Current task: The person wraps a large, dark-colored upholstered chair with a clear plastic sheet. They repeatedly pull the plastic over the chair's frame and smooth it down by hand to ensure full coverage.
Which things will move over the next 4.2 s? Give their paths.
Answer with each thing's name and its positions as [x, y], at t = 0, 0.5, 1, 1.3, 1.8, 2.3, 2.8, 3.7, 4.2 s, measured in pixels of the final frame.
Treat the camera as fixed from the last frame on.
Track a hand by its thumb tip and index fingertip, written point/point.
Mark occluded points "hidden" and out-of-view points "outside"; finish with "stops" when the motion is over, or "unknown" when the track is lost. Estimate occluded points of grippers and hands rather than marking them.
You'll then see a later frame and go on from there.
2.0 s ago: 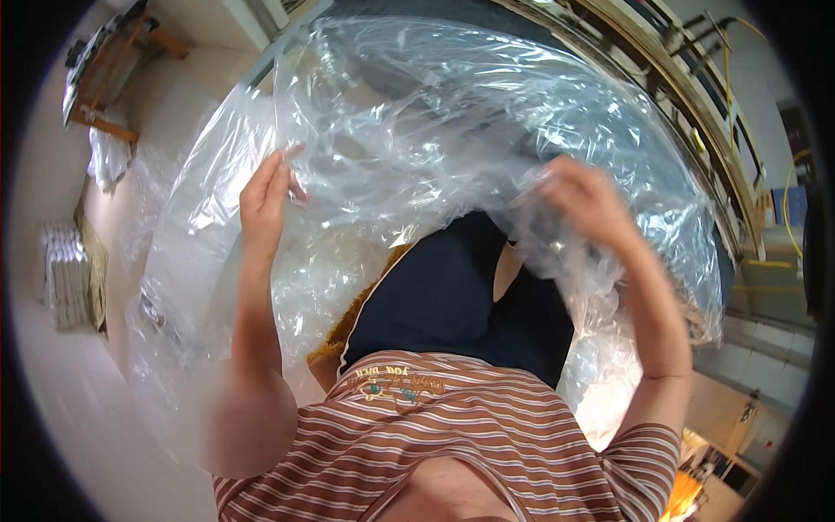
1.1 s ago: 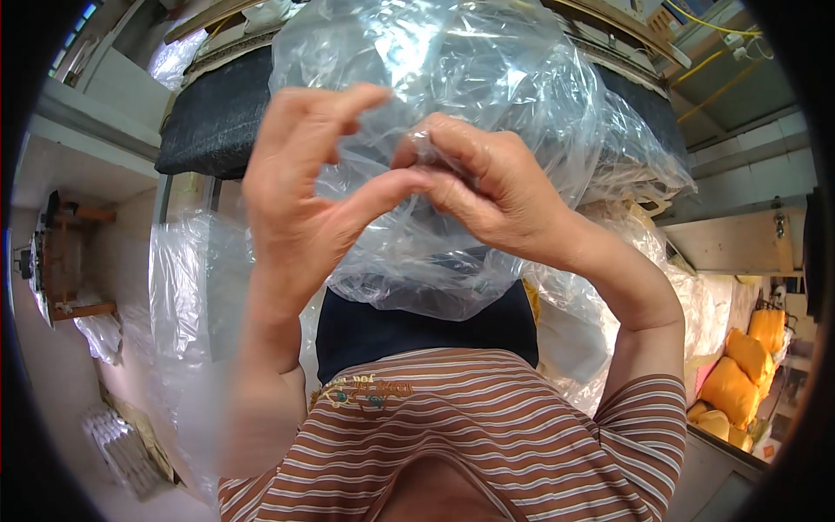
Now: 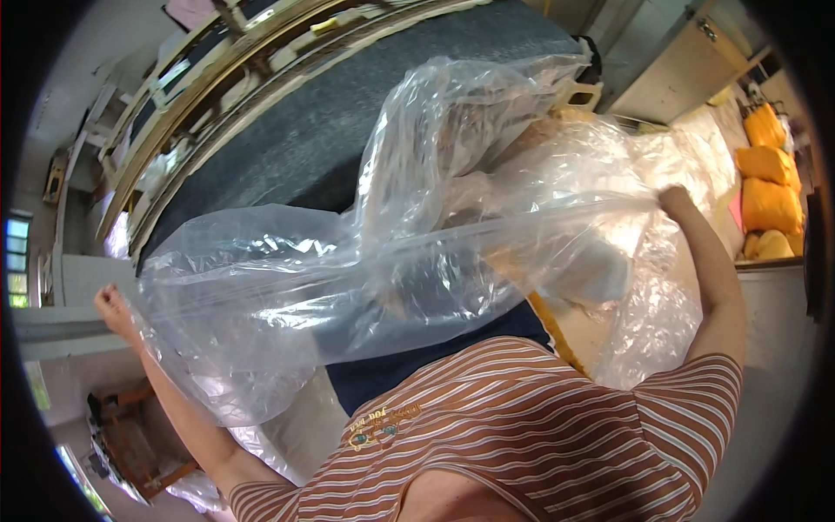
clear plastic sheet: [391, 254] [431, 126] [402, 184] [342, 239] [334, 213] [243, 295] [300, 258] [402, 171] [377, 190]
left hand: [109, 287]/[107, 287] [128, 302]/[125, 309] [118, 338]/[115, 342] [133, 295]/[132, 298] [121, 283]/[124, 287] [125, 291]/[123, 291] [122, 296]/[123, 301] [135, 283]/[134, 287] [132, 315]/[130, 319]

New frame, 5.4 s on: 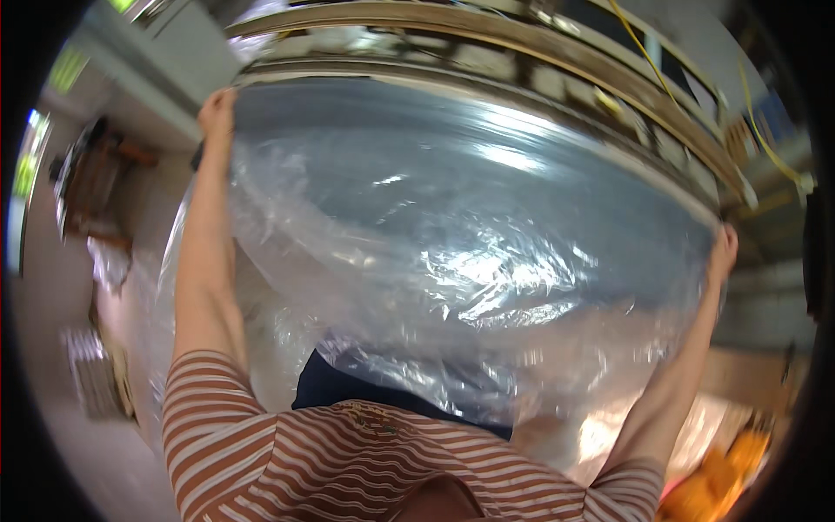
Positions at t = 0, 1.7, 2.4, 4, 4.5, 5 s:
clear plastic sheet: [457, 248] [535, 295] [524, 332] [468, 262] [434, 241] [382, 263]
left hand: [230, 90]/[229, 89] [313, 49]/[316, 37] [154, 171]/[160, 157] [258, 93]/[254, 94] [246, 90]/[250, 96] [244, 89]/[249, 93]
right hand: [721, 227]/[724, 224] [699, 262]/[695, 268] [649, 297]/[660, 294] [727, 256]/[728, 258] [297, 275]/[301, 235] [435, 164]/[450, 153]

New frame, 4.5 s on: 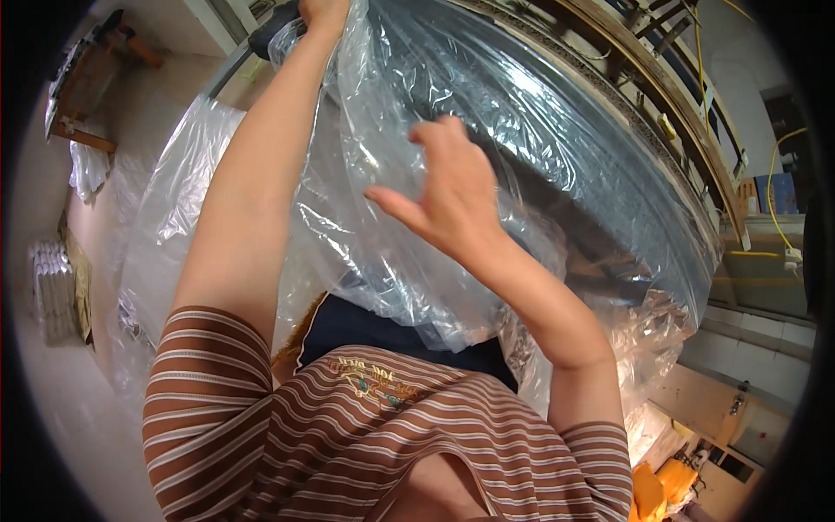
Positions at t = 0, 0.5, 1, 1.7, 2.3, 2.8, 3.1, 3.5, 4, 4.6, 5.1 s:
clear plastic sheet: [489, 189] [467, 194] [500, 236] [527, 252] [531, 238] [559, 263] [566, 240] [550, 250] [527, 254] [543, 231] [539, 207]
left hand: outside outside outside outside [327, 2]/outside outside/[299, 0] outside/[296, 0] [182, 28]/[190, 21] [118, 182]/[122, 171] [152, 26]/[161, 21] outside
right hand: [391, 182]/[419, 138] [589, 126]/[598, 122] [661, 348]/[674, 331] [690, 455]/[695, 447] [644, 340]/[655, 331] [696, 276]/[707, 280] [706, 236]/[704, 236] [680, 224]/[680, 231] [667, 204]/[668, 217] [765, 221]/[761, 217] [708, 224]/[706, 225]

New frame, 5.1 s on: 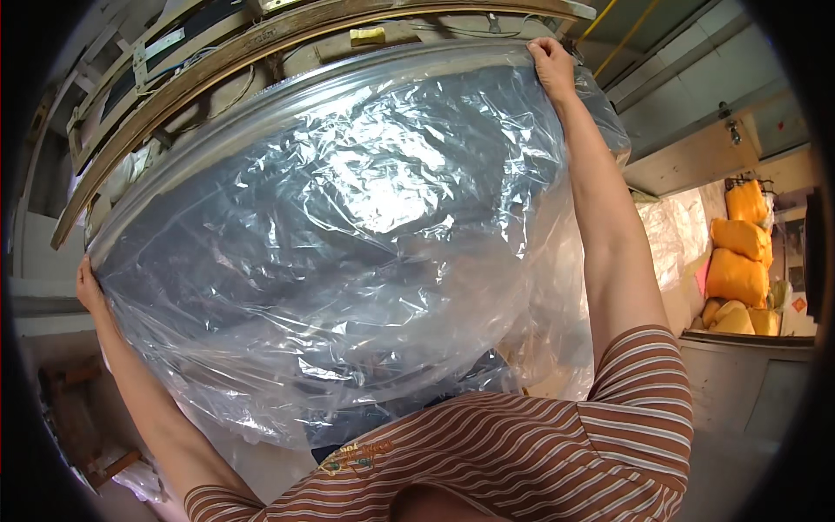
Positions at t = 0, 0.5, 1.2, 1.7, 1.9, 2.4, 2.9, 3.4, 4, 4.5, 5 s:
clear plastic sheet: [359, 241] [366, 237] [380, 247] [470, 280] [475, 295] [469, 245] [358, 284] [314, 294] [312, 355] [401, 265] [392, 259]
left hand: [84, 256]/[87, 254] [81, 258]/[85, 258] [60, 301]/[52, 295] [446, 125]/[438, 121] [244, 189]/[244, 186] [115, 348]/[119, 349] [112, 294]/[112, 290] [114, 270]/[112, 271] [113, 260]/[112, 257] [102, 299]/[102, 297] [101, 336]/[100, 334]
right hand: [529, 43]/[530, 45] [534, 39]/[551, 44] [545, 104]/[549, 117] [593, 223]/[603, 221] [650, 321]/[652, 319] [612, 89]/[614, 93] [601, 85]/[594, 86] [238, 320]/[212, 297] outside/[431, 502] [607, 145]/[608, 138] [505, 114]/[512, 85]

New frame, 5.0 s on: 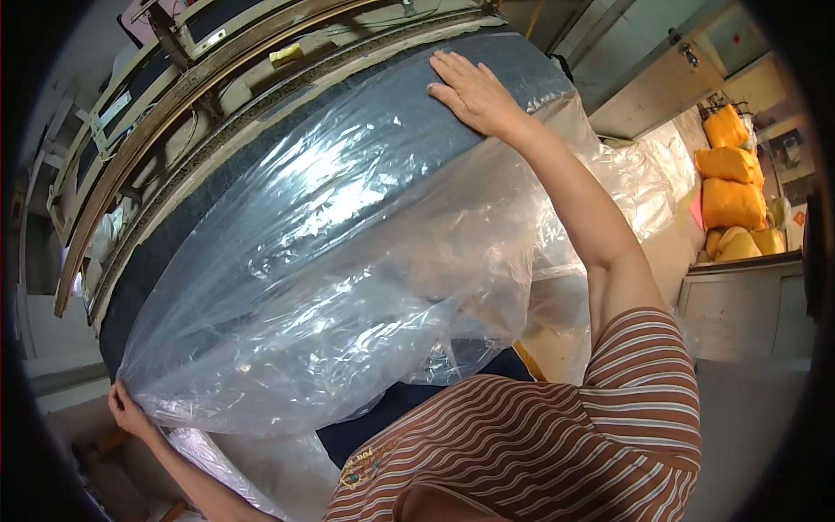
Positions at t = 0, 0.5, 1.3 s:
clear plastic sheet: [359, 254] [362, 271] [330, 236]
left hand: [116, 384]/[116, 383] [140, 490]/[131, 480] [96, 318]/[100, 317]
right hand: [436, 90]/[439, 60] [432, 48]/[437, 43] [475, 14]/[478, 15]

